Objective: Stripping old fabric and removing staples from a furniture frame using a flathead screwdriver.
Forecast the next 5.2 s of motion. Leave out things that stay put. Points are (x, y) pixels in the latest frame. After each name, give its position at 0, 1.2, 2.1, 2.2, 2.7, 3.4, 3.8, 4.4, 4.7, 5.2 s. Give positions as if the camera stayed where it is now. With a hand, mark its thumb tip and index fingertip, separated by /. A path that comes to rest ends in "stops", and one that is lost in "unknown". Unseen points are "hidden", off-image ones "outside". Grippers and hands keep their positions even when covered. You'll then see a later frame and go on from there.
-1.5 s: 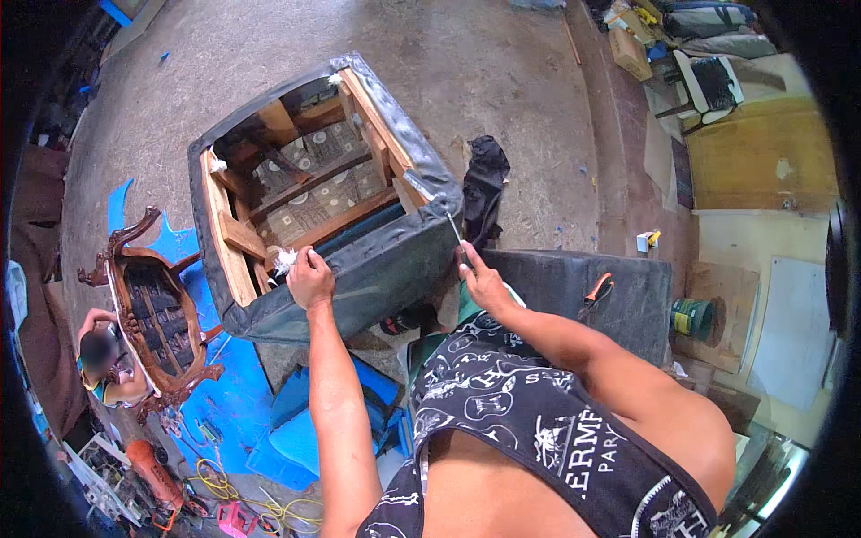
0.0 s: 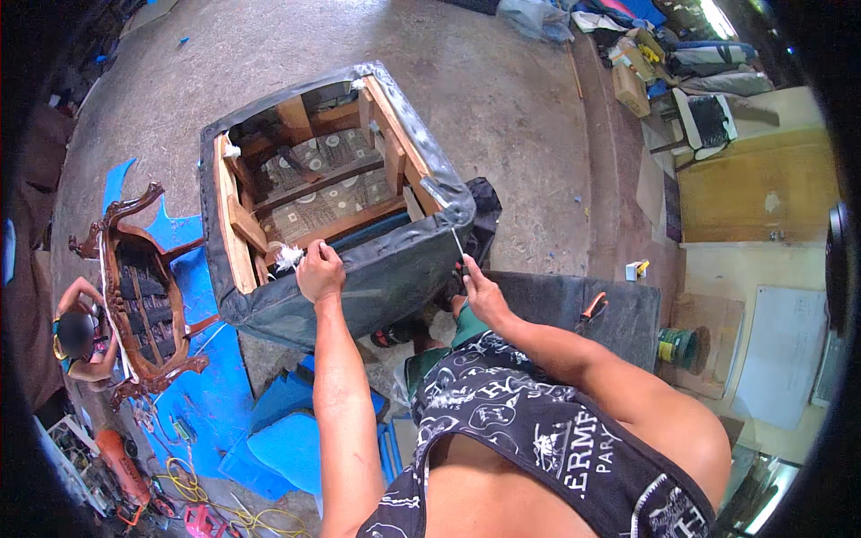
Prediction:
flathead screwdriver: (461, 253) (451, 250) (464, 249) (473, 249) (473, 236) (472, 235) (465, 233) (464, 240) (461, 236) (464, 243)
right hand: (466, 277)/(464, 253) (471, 274)/(462, 251) (474, 266)/(472, 248) (485, 259)/(481, 244) (493, 247)/(482, 234) (495, 244)/(481, 231) (489, 236)/(473, 230) (484, 248)/(468, 239) (484, 249)/(467, 238) (484, 256)/(469, 241)

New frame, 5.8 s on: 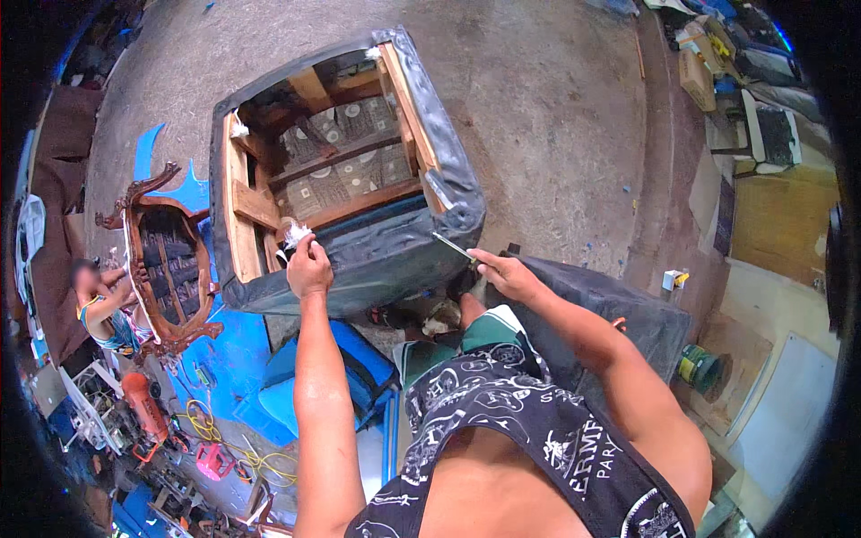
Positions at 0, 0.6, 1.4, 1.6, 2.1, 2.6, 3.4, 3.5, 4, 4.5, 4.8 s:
flathead screwdriver: (464, 253) (462, 246) (471, 241) (466, 246) (463, 251) (448, 253) (440, 258) (438, 264) (444, 266) (448, 261) (447, 255)
left hand: (313, 243)/(312, 235) (318, 240)/(315, 234) (321, 243)/(319, 233) (322, 242)/(319, 232) (321, 242)/(318, 232) (319, 242)/(316, 232) (327, 235)/(324, 228) (326, 234)/(324, 228) (334, 233)/(332, 225) (325, 236)/(323, 228) (322, 239)/(320, 232)
right hand: (482, 270)/(472, 249) (488, 260)/(469, 241) (494, 257)/(475, 241) (492, 259)/(473, 244) (487, 270)/(472, 248) (460, 281)/(455, 252) (452, 281)/(449, 260) (443, 288)/(443, 265) (437, 286)/(445, 259) (468, 285)/(457, 258) (473, 270)/(455, 247)

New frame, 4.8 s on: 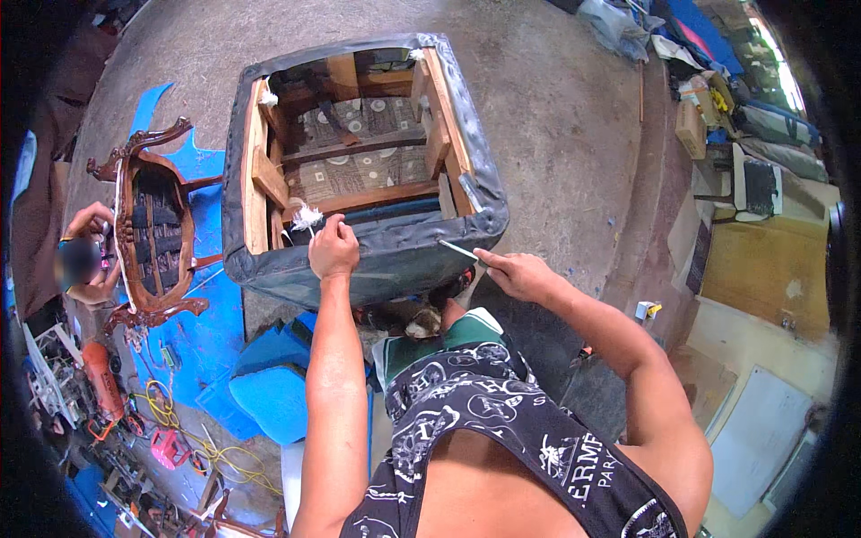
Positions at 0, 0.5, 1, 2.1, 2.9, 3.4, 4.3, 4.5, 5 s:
left hand: (342, 222)/(340, 215) (341, 224)/(338, 217) (348, 221)/(346, 213) (346, 226)/(345, 219) (348, 226)/(347, 219) (350, 227)/(348, 220) (325, 224)/(322, 217) (309, 232)/(308, 228) (309, 232)/(308, 229)
right hand: (492, 271)/(478, 248) (495, 262)/(478, 242) (491, 270)/(477, 252) (496, 263)/(482, 246) (496, 262)/(480, 246) (487, 280)/(477, 256) (472, 283)/(460, 256) (477, 275)/(462, 251) (478, 269)/(464, 247)

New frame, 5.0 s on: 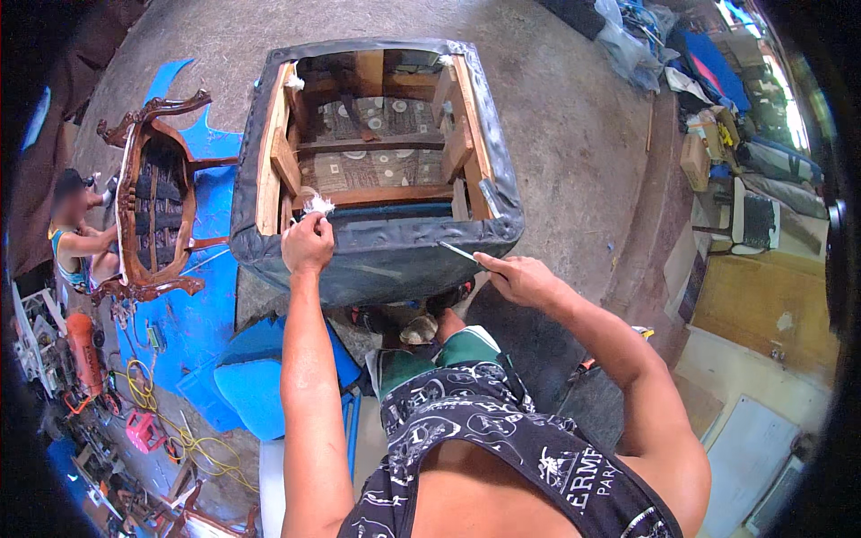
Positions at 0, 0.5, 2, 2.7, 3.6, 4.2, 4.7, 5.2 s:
flathead screwdriver: (470, 257) (465, 263) (440, 258) (462, 250) (441, 264) (439, 266) (434, 263) (429, 263)
left hand: (323, 220)/(322, 217) (326, 220)/(324, 213) (322, 215)/(321, 213) (348, 205)/(346, 205) (322, 214)/(322, 211) stops
right hand: (493, 273)/(479, 251) (487, 280)/(475, 260) (458, 289)/(453, 261) (471, 279)/(466, 255) (450, 292)/(452, 266) (447, 292)/(447, 267) (432, 296)/(440, 266) (422, 296)/(432, 267)

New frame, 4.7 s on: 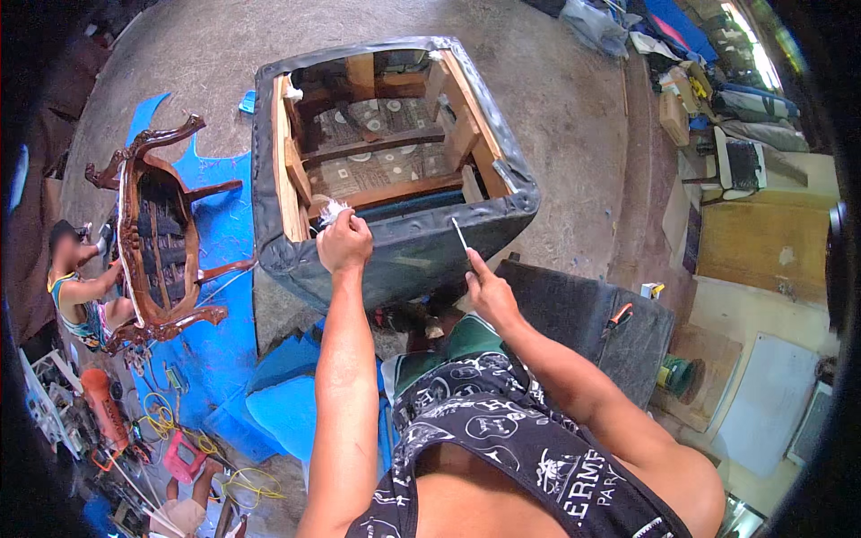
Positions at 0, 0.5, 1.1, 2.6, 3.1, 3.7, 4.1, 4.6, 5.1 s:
flathead screwdriver: (464, 245) (459, 246) (466, 246) (474, 242) (477, 234) (473, 228) (468, 240) (475, 231) (471, 233)
right hand: (468, 277)/(470, 247) (458, 279)/(463, 249) (476, 276)/(474, 250) (499, 264)/(483, 240) (510, 247)/(486, 229) (511, 242)/(482, 227) (494, 259)/(474, 238) (503, 242)/(482, 229) (497, 254)/(474, 234)

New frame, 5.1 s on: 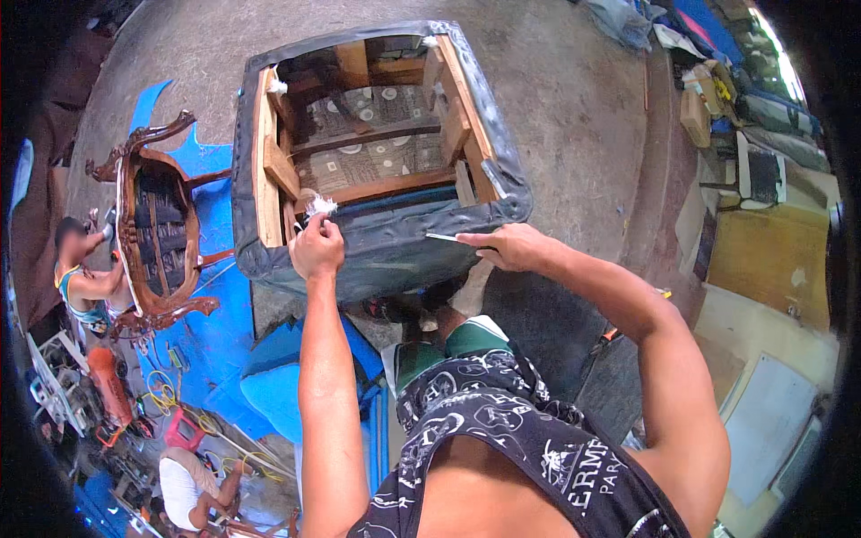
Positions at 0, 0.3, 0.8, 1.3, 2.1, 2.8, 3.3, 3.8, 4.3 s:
flathead screwdriver: (455, 238) (452, 246) (443, 254) (448, 252) (429, 246) stops
right hand: (481, 262)/(458, 240) (468, 271)/(454, 245) (465, 278)/(453, 248) (474, 275)/(456, 248) (446, 279)/(434, 251) (459, 269)/(434, 249) (453, 267)/(433, 248) (458, 263)/(439, 243) (454, 272)/(434, 248)

